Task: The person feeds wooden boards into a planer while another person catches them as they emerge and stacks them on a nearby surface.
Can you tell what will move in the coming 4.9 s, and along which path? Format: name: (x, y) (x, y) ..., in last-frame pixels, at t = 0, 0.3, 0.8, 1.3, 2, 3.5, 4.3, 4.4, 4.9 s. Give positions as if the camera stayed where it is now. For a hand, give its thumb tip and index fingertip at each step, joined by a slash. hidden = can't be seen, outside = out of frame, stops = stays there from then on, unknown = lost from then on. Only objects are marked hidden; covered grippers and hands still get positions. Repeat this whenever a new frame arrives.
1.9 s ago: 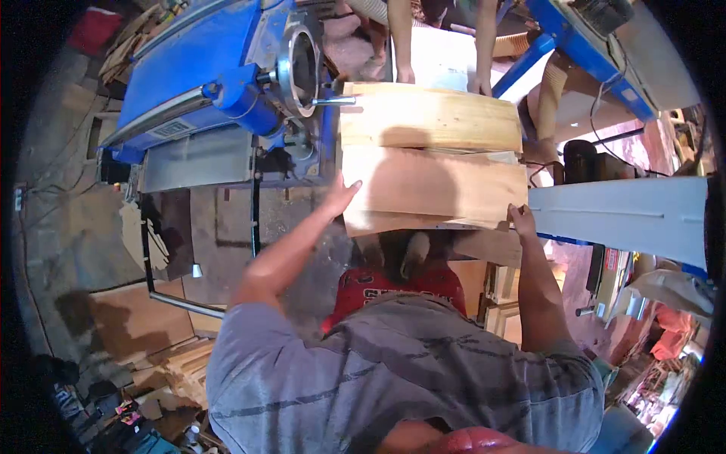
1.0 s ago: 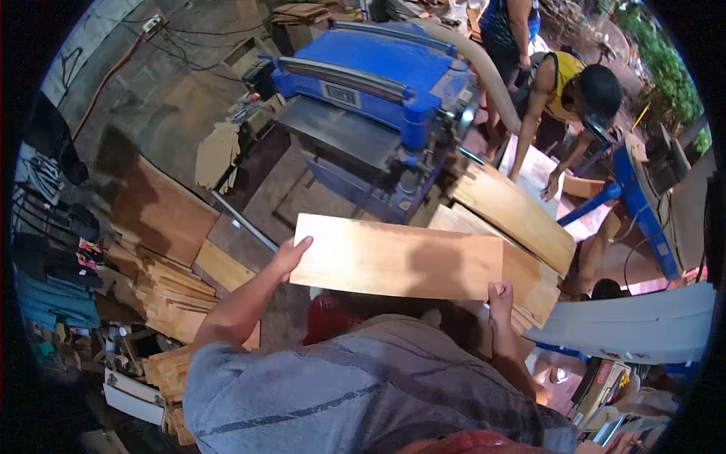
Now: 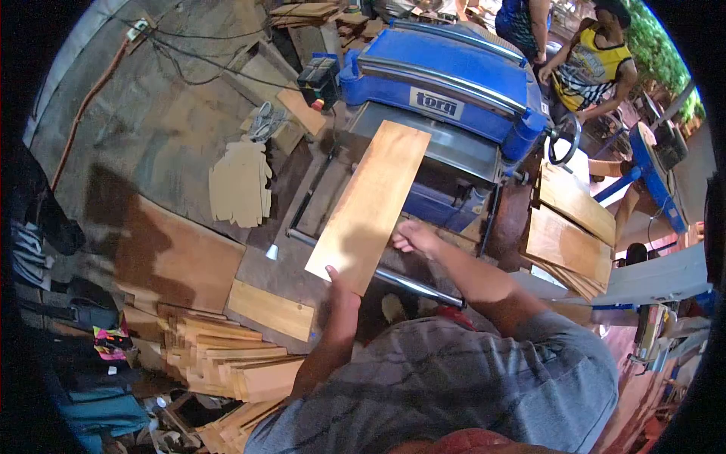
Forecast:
pale wooden board: (371, 207) (374, 183) (373, 159) (378, 153) (382, 145) (396, 128) (399, 119) stops
wooden board with a dark orange patch: (569, 246) (569, 246) (569, 246) (569, 246) (569, 246) (569, 246) (560, 252) (556, 255) (545, 216)
left hand: (327, 264)/(342, 259) (330, 241)/(338, 244) (340, 202)/(353, 210) (353, 185)/(369, 186) (376, 196)/(376, 208) (414, 172)/(413, 159) (426, 271)/(423, 269) (464, 250)/(460, 246) (482, 232)/(477, 218)
right hand: (401, 227)/(396, 231) (455, 243)/(460, 239) (455, 245)/(463, 245) (457, 246)/(464, 247) (456, 245)/(465, 247) (483, 232)/(481, 233) (541, 259)/(536, 258) (540, 268)/(536, 266) (473, 291)/(472, 285)

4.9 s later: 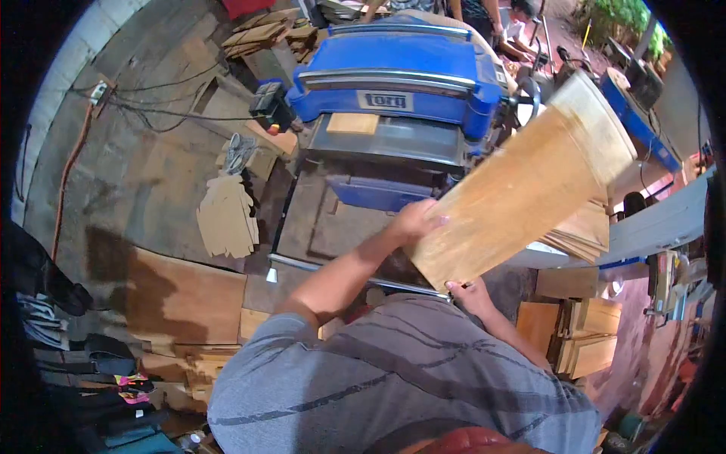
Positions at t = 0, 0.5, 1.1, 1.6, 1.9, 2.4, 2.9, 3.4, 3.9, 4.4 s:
wooden board with a dark orange patch: (522, 187) (330, 211) (333, 190) (333, 181) (335, 175) (333, 168) (333, 168) (333, 167) (327, 162) (331, 157)
left hand: (444, 221)/(439, 207) (308, 247)/(305, 256) (307, 219)/(296, 208) (326, 250)/(330, 221) (324, 235)/(335, 209) (324, 217)/(337, 195) (325, 216)/(337, 195) (334, 236)/(337, 201) (326, 209)/(339, 194) (330, 197)/(345, 181)
right hand: (450, 282)/(449, 277) (344, 251)/(342, 251) (349, 218)/(342, 225) (351, 204)/(345, 209) (355, 195)/(349, 200) (374, 188)/(375, 195) (433, 238)/(439, 229) (436, 239)/(440, 235) stops

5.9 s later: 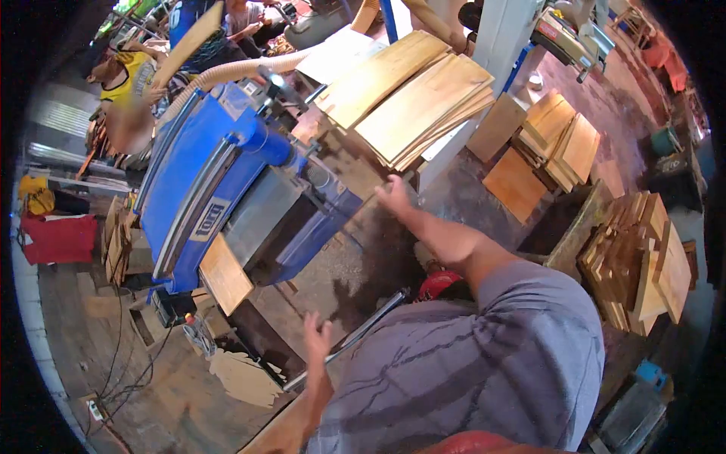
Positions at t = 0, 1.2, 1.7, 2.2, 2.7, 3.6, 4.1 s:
light wooden board with a knot: (424, 106) (429, 105) (384, 136) (235, 297) (254, 339) (254, 310) (241, 295)
left hand: (326, 324)/(315, 313) (332, 321)/(329, 320) (337, 247)/(329, 232) (258, 318)/(275, 315) (269, 370)/(287, 374) (273, 352)/(278, 350) (246, 329)/(253, 330)
right hand: (374, 190)/(386, 179) (420, 143)/(416, 144) (415, 260)/(408, 249) (303, 382)/(283, 351) (246, 332)/(246, 330) (296, 340)/(299, 340) (270, 317)/(274, 320)

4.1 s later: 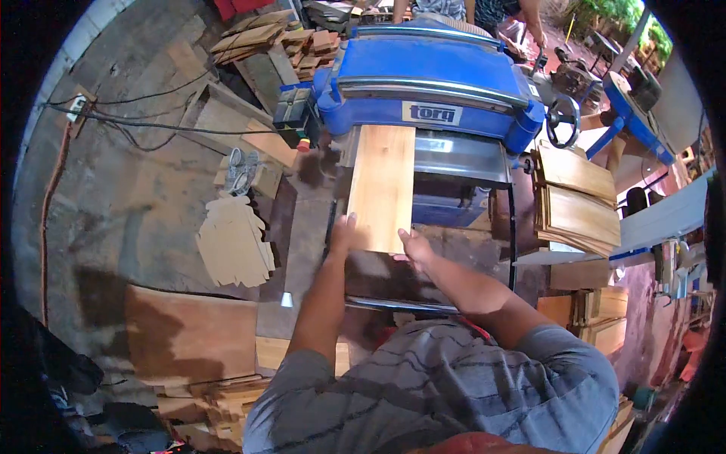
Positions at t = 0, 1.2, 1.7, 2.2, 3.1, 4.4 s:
light wooden board with a knot: (382, 186) (386, 165) (387, 145) stops
yellowish wooden board: (576, 176) (576, 176) (576, 176) (578, 177) (571, 222) (375, 220)
left hand: (354, 213)/(350, 220) (399, 214)/(395, 188) (464, 291)/(455, 283) (465, 302)/(458, 300) (517, 237)/(512, 228) (379, 317)/(371, 279)
right hand: (400, 229)/(393, 233) (538, 243)/(533, 246) (561, 189)/(559, 193) (562, 181)/(558, 183) (538, 291)/(534, 283) (394, 250)/(387, 255)

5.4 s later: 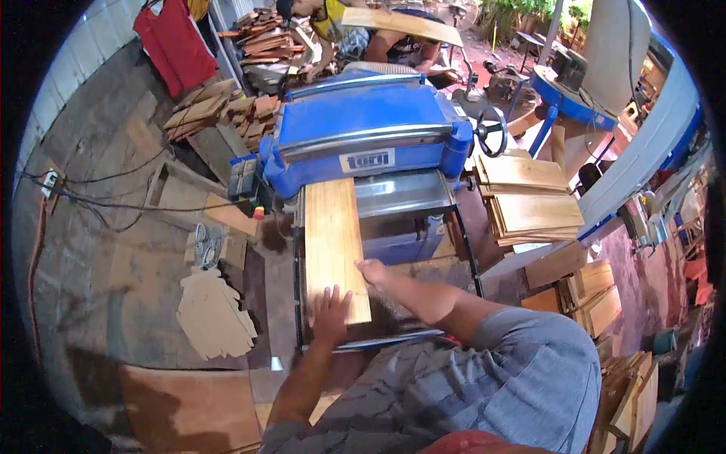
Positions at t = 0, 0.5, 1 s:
yellowish wooden board: (335, 247) (331, 241) (332, 232)
left hand: (345, 313)/(350, 293) (338, 298)/(347, 278) (337, 282)/(346, 262)
right hand: (356, 258)/(351, 267) (454, 246)/(460, 228) (468, 258)/(470, 259)

